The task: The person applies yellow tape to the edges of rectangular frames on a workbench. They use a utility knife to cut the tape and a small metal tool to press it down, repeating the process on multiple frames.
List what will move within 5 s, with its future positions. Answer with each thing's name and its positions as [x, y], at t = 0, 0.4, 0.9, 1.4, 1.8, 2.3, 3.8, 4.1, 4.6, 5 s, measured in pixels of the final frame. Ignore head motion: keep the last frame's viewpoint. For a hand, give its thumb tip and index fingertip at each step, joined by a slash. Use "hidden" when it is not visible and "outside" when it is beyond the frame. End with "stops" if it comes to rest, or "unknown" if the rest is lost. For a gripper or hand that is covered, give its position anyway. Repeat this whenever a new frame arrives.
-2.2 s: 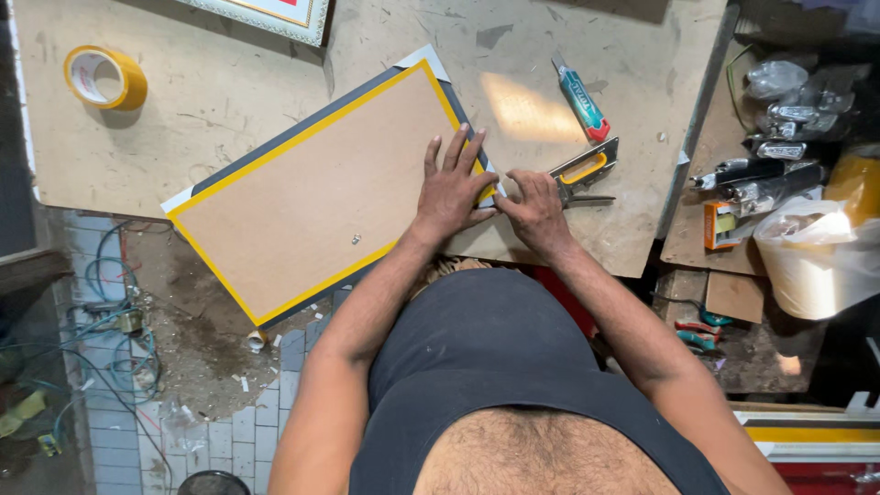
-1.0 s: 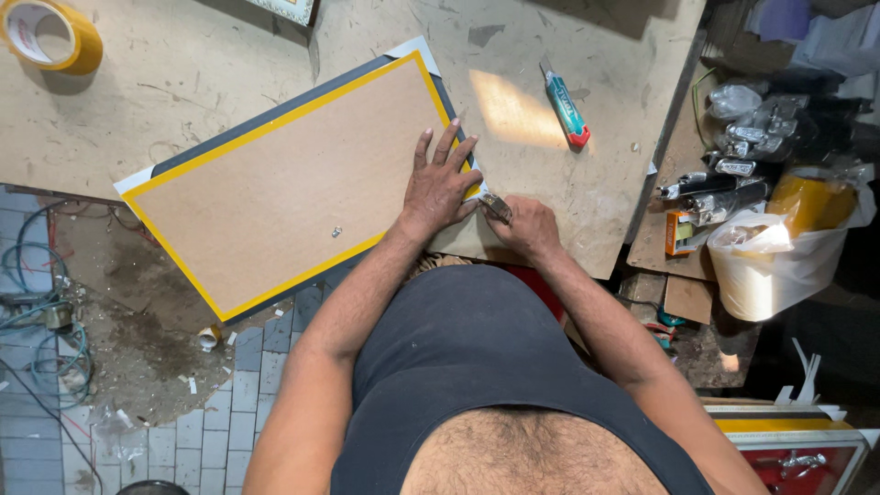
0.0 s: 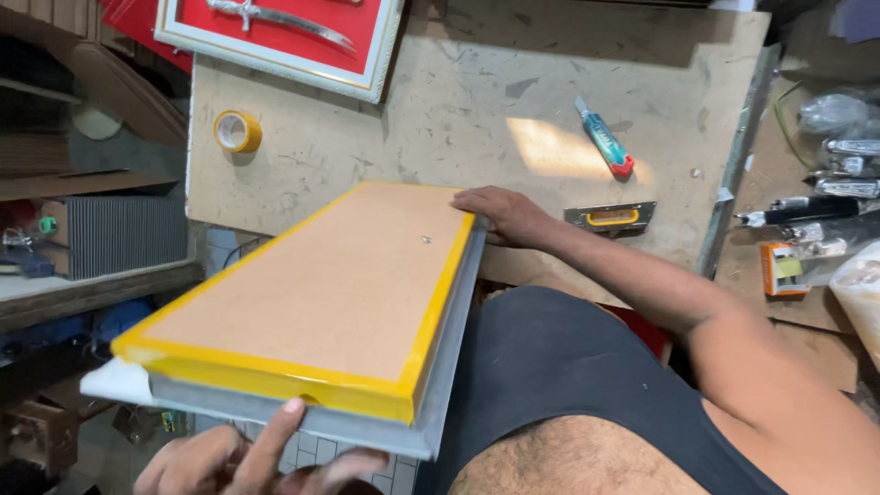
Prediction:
sword display frame with yellow-taped back and white corners: [330, 289] [482, 271] [528, 223] [437, 252] [485, 241] [490, 239] [370, 226] [367, 223] [372, 219] [373, 214]
metal staple gun with yellow grip: [610, 220] [610, 220] [610, 220] [610, 220] [610, 220] [610, 220] [610, 220] [559, 211] [515, 224] [514, 221]
white paper corner protector: hidden hidden [864, 44] outside [551, 166] [592, 166] [494, 225] [490, 219] [491, 216] [488, 212]
left hand: [318, 468]/[280, 423] [515, 317]/[495, 292] [545, 262]/[514, 240] [573, 206]/[549, 181] [562, 194]/[540, 149] [584, 191]/[580, 170] [503, 257]/[485, 221] [498, 235]/[485, 225] [496, 231]/[483, 221] [496, 231]/[483, 213]
right hand: [478, 229]/[457, 202] [767, 49]/[817, 33] [859, 37]/outside [861, 62]/[876, 41] [581, 145]/[615, 105] [592, 171]/[640, 149] [512, 233]/[497, 228] [554, 238]/[554, 206] [522, 233]/[537, 223] [512, 233]/[533, 225]

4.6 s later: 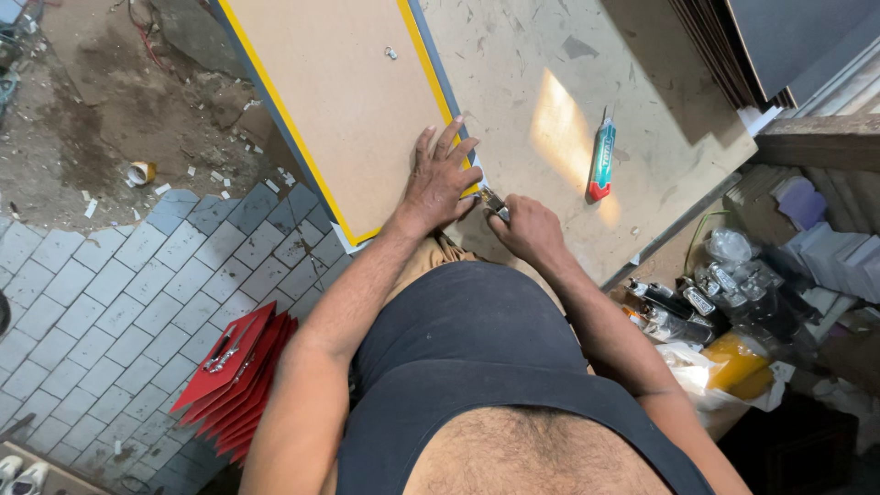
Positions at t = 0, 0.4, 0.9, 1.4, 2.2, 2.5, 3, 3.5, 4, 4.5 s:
sword display frame with yellow-taped back and white corners: [344, 89] [349, 84] [377, 92] [477, 18] [812, 314] outside outside outside outside outside
metal staple gun with yellow grip: [495, 205] [497, 202] [602, 265] stops
left hand: [474, 200]/[471, 183] [474, 200]/[475, 174] [352, 159]/[353, 152] [451, 206]/[467, 178] [600, 275]/[602, 251] [844, 459]/[827, 400] outside outside outside [639, 484]/outside
right hand: [495, 217]/[512, 215] [485, 211]/[507, 214] [494, 254]/[528, 207] [524, 206]/[575, 202] [678, 492]/[661, 457] outside outside outside outside outside

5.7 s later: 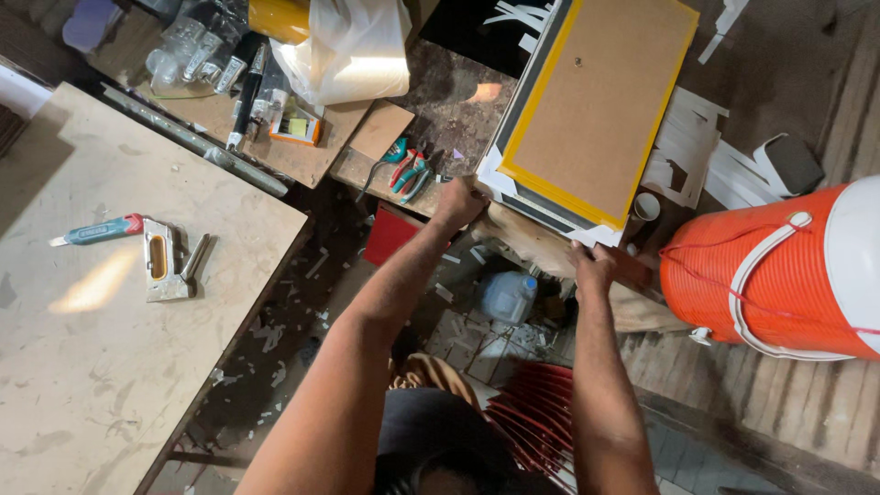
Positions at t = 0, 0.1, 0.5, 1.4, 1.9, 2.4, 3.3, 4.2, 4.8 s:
sword display frame with yellow-taped back and white corners: [598, 103] [597, 106] [608, 86] hidden hidden hidden hidden hidden hidden
roll of yellow tape: outside outside outside outside outside outside outside outside [300, 459]
left hand: [484, 195]/[480, 187] [486, 197]/[482, 187] [476, 214]/[461, 174] outside outside outside outside outside outside
right hand: [571, 239]/[574, 232] [572, 240]/[574, 233] [559, 245]/[593, 235] [273, 383]/[270, 373] outside outside outside outside outside

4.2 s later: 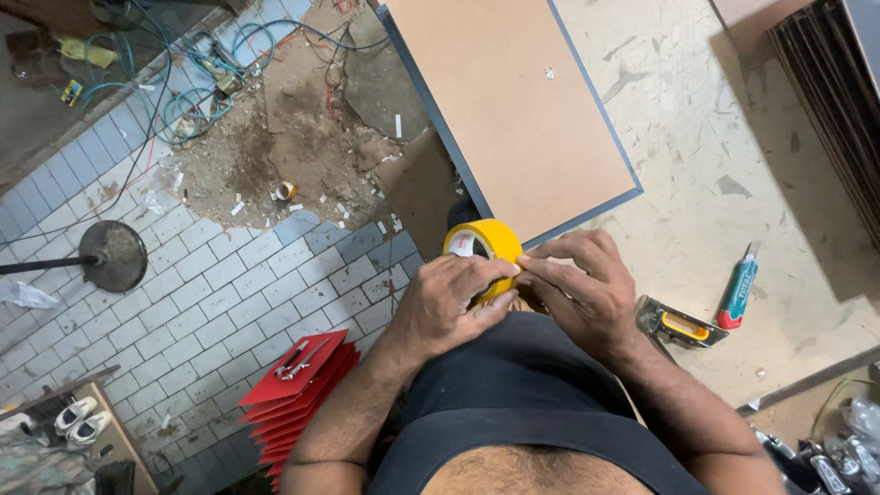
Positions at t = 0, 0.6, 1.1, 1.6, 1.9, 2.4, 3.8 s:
roll of yellow tape: [483, 256] [514, 273] [520, 273] [450, 267] [452, 260] [453, 254] [461, 254]
teal and red utility knife: [738, 289] [738, 289] [738, 289] [738, 289] [738, 289] [738, 289] [672, 266]
left hand: [512, 299]/[508, 268] [526, 269]/[526, 258] [533, 278]/[531, 260] [457, 275]/[461, 263] [471, 254]/[467, 256] [472, 248]/[468, 252] [477, 250]/[471, 254]
right hand: [521, 275]/[524, 253] [539, 280]/[552, 250] [561, 255]/[568, 254] [597, 204]/[601, 204] [597, 197]/[602, 197] [597, 198]/[603, 199] [641, 266]/[647, 262]

